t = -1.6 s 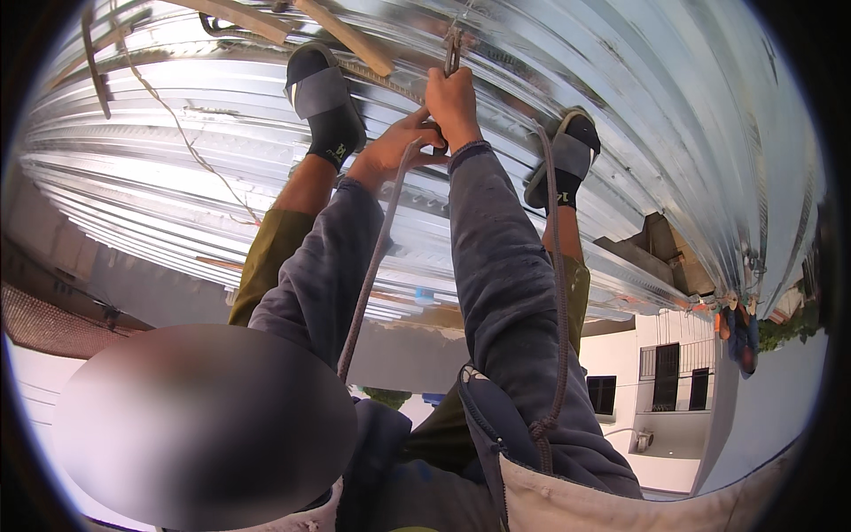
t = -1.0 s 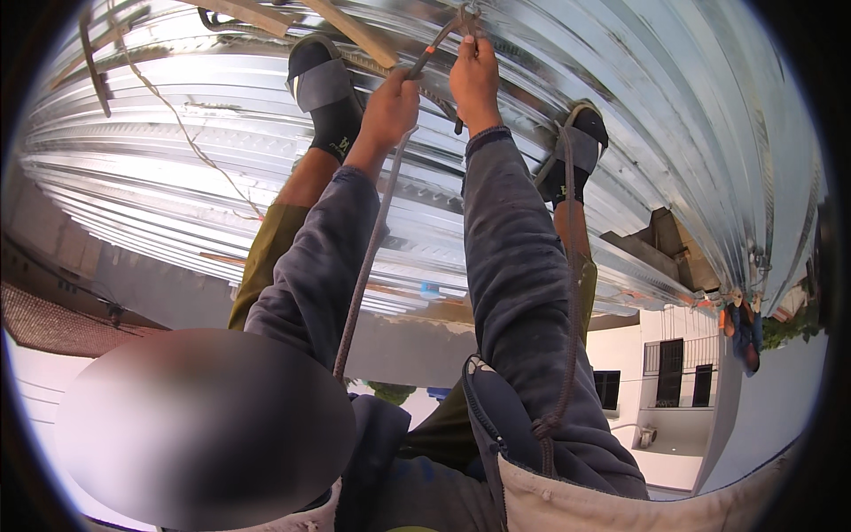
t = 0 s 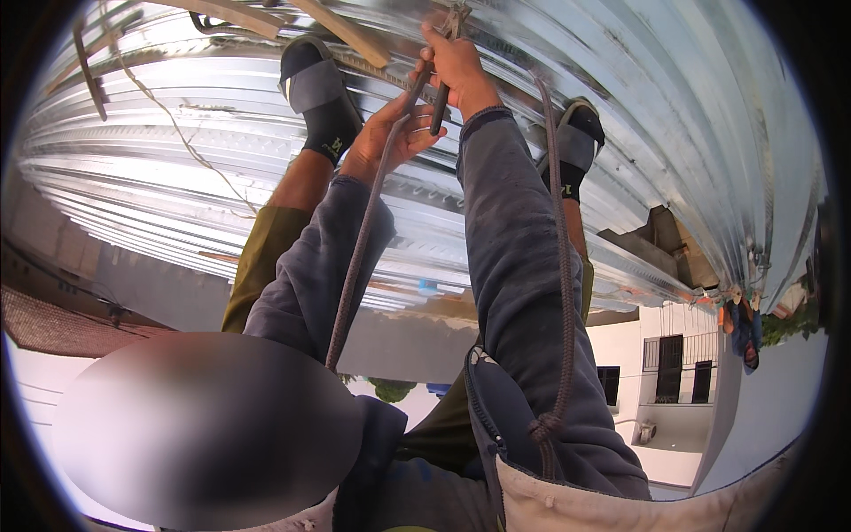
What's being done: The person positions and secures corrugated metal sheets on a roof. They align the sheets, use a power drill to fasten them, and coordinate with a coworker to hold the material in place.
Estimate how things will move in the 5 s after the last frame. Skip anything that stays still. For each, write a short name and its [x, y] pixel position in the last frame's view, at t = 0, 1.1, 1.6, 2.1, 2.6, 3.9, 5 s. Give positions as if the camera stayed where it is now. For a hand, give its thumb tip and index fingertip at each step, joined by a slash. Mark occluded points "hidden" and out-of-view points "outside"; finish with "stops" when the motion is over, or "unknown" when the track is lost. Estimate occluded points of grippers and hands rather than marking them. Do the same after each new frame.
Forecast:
metal pincers with orange-banded handles: [440, 60] [441, 37] [441, 44] [433, 47] [437, 56] [443, 67] [362, 41]
left hand: [408, 100]/[438, 105] [405, 62]/[391, 42] [418, 62]/[409, 52] [408, 69]/[402, 54] [435, 108]/[443, 86] [427, 137]/[442, 122] [348, 81]/[352, 76]
right hand: [424, 27]/[422, 44] [443, 54]/[436, 41] [437, 48]/[435, 36] [432, 48]/[433, 35] [431, 25]/[440, 38] [424, 60]/[442, 70] [459, 3]/[465, 10]

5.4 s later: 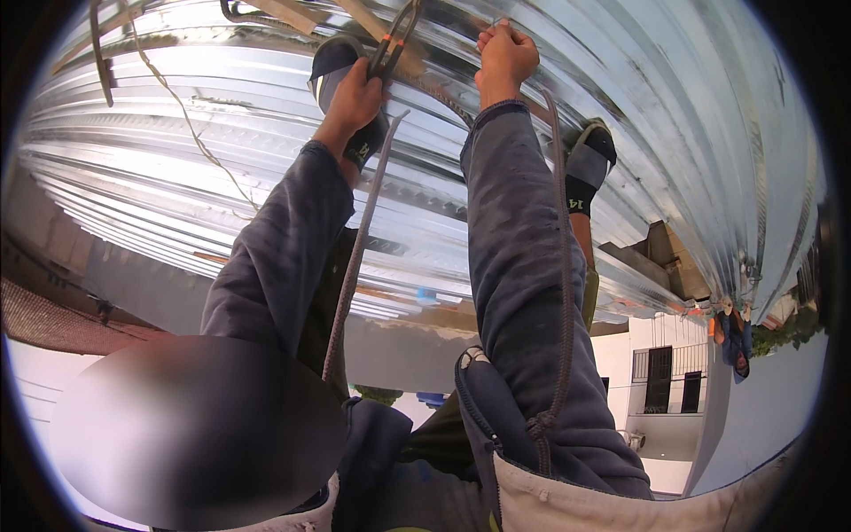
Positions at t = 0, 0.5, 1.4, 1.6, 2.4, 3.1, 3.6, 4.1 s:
metal pincers with orange-banded handles: [395, 39] [394, 39] [393, 48] [387, 43] [325, 31] stops
left hand: [370, 80]/[375, 71] [371, 81]/[379, 73] [373, 96]/[382, 90] [357, 101]/[370, 86] [201, 73]/[211, 45] unknown
right hand: [500, 22]/[499, 29] [502, 20]/[494, 27] [492, 20]/[492, 27] [485, 32]/[489, 37] [555, 316]/[561, 309] [568, 447]/[571, 431] [432, 404]/[432, 392] [471, 406]/[476, 394]

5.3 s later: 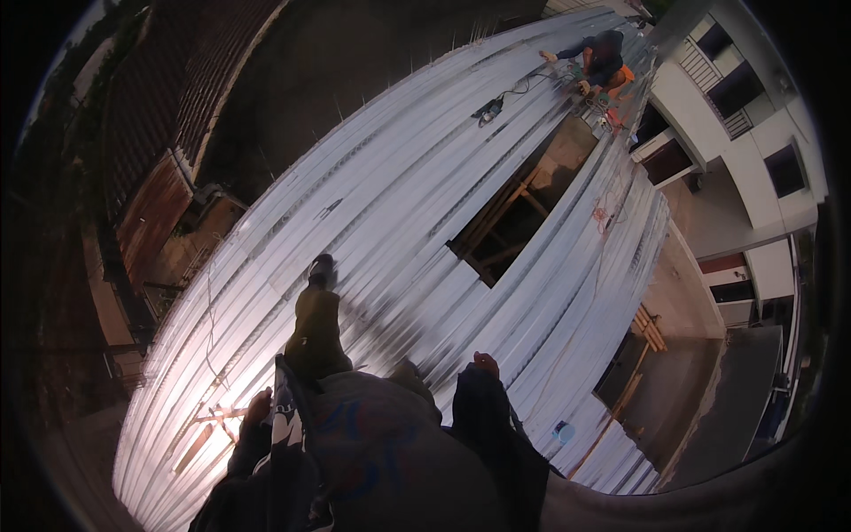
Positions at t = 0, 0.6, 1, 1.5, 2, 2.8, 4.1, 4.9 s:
left hand: [278, 401]/[278, 397] [258, 203]/[263, 204] [291, 311]/[290, 315] [263, 245]/[266, 243] [275, 285]/[275, 283] [256, 207]/[257, 206] [294, 186]/[295, 186] [303, 203]/[304, 204]
right hand: [475, 356]/[478, 361] [455, 342]/[455, 344] [482, 386]/[484, 388] [432, 328]/[435, 327] [341, 350]/[344, 349] [299, 290]/[312, 289] [329, 306]/[337, 309] [367, 300]/[371, 305]

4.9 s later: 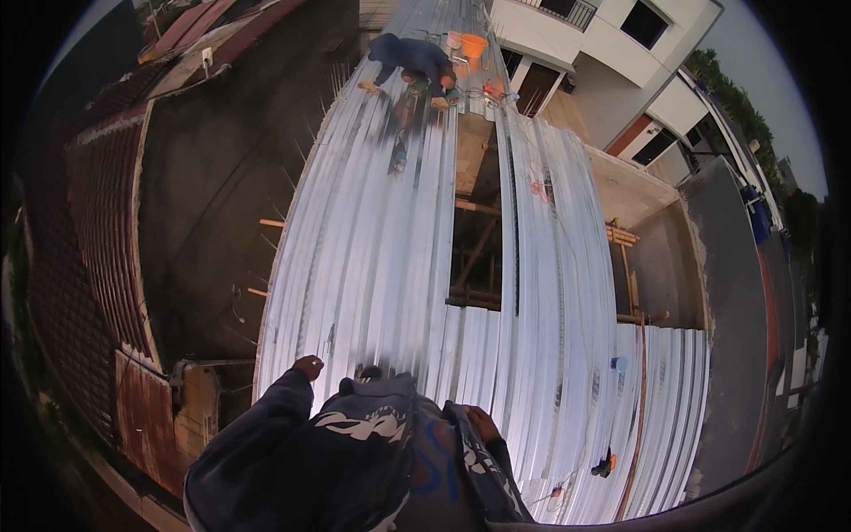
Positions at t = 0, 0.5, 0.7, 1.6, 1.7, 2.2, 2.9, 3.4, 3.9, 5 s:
left hand: [324, 363]/[321, 362] [315, 371]/[314, 370] [308, 372]/[308, 372] [303, 356]/[302, 357] [299, 360]/[298, 360] [333, 394]/[328, 389] [351, 423]/[348, 420] [343, 430]/[341, 429] [284, 346]/[282, 344] [291, 348]/[291, 349]
right hand: [465, 409]/[463, 408] [454, 402]/[452, 401] [450, 400]/[448, 399] [442, 386]/[439, 385] [443, 383]/[440, 384] [484, 420]/[486, 421] [493, 368]/[495, 367] [492, 360]/[495, 358] [449, 363]/[450, 359] [380, 297]/[386, 284]

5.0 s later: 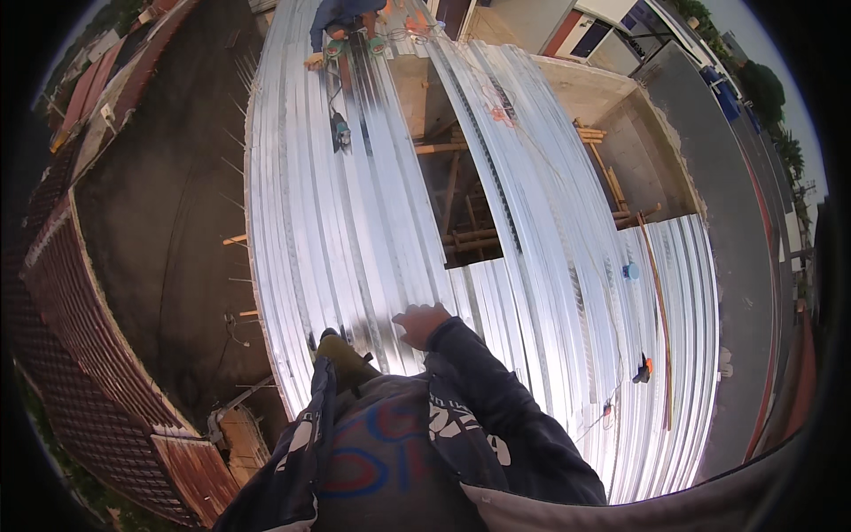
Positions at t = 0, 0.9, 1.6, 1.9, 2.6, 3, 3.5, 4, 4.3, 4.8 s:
left hand: [318, 389]/[318, 388] [428, 356]/[429, 345] [231, 359]/[230, 359] [250, 365]/[250, 363] [227, 343]/[228, 341] [238, 294]/[238, 290] [259, 329]/[261, 332] [221, 203]/[223, 201] [216, 160]/[216, 159] [219, 91]/[220, 93]
right hand: [399, 330]/[399, 309] [485, 449]/[489, 448] [446, 378]/[453, 369] [466, 396]/[474, 391] [441, 354]/[450, 349] [453, 309]/[460, 305] [431, 208]/[436, 203] [372, 87]/[377, 82] [402, 147]/[406, 148] [415, 122]/[418, 124]

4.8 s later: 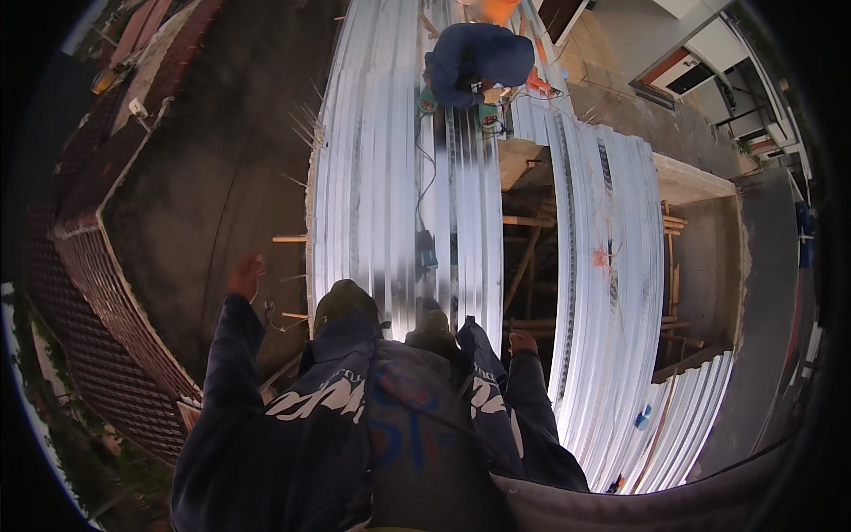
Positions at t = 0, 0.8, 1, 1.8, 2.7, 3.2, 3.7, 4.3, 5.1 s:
orange corded power drill: [539, 84] [539, 84] [539, 84] [539, 84] [539, 84] [539, 84] [539, 84] [532, 83] [557, 23]
left hand: [269, 257]/[271, 248] [270, 155]/[274, 154] [283, 105]/[286, 104] [286, 38]/[283, 42] outside outside outside outside outside
right hand: [519, 333]/[522, 329] [441, 161]/[445, 160] [438, 160]/[443, 159] [394, 30]/[399, 33] outside outside [507, 42]/[509, 47] [544, 62]/[548, 66] outside

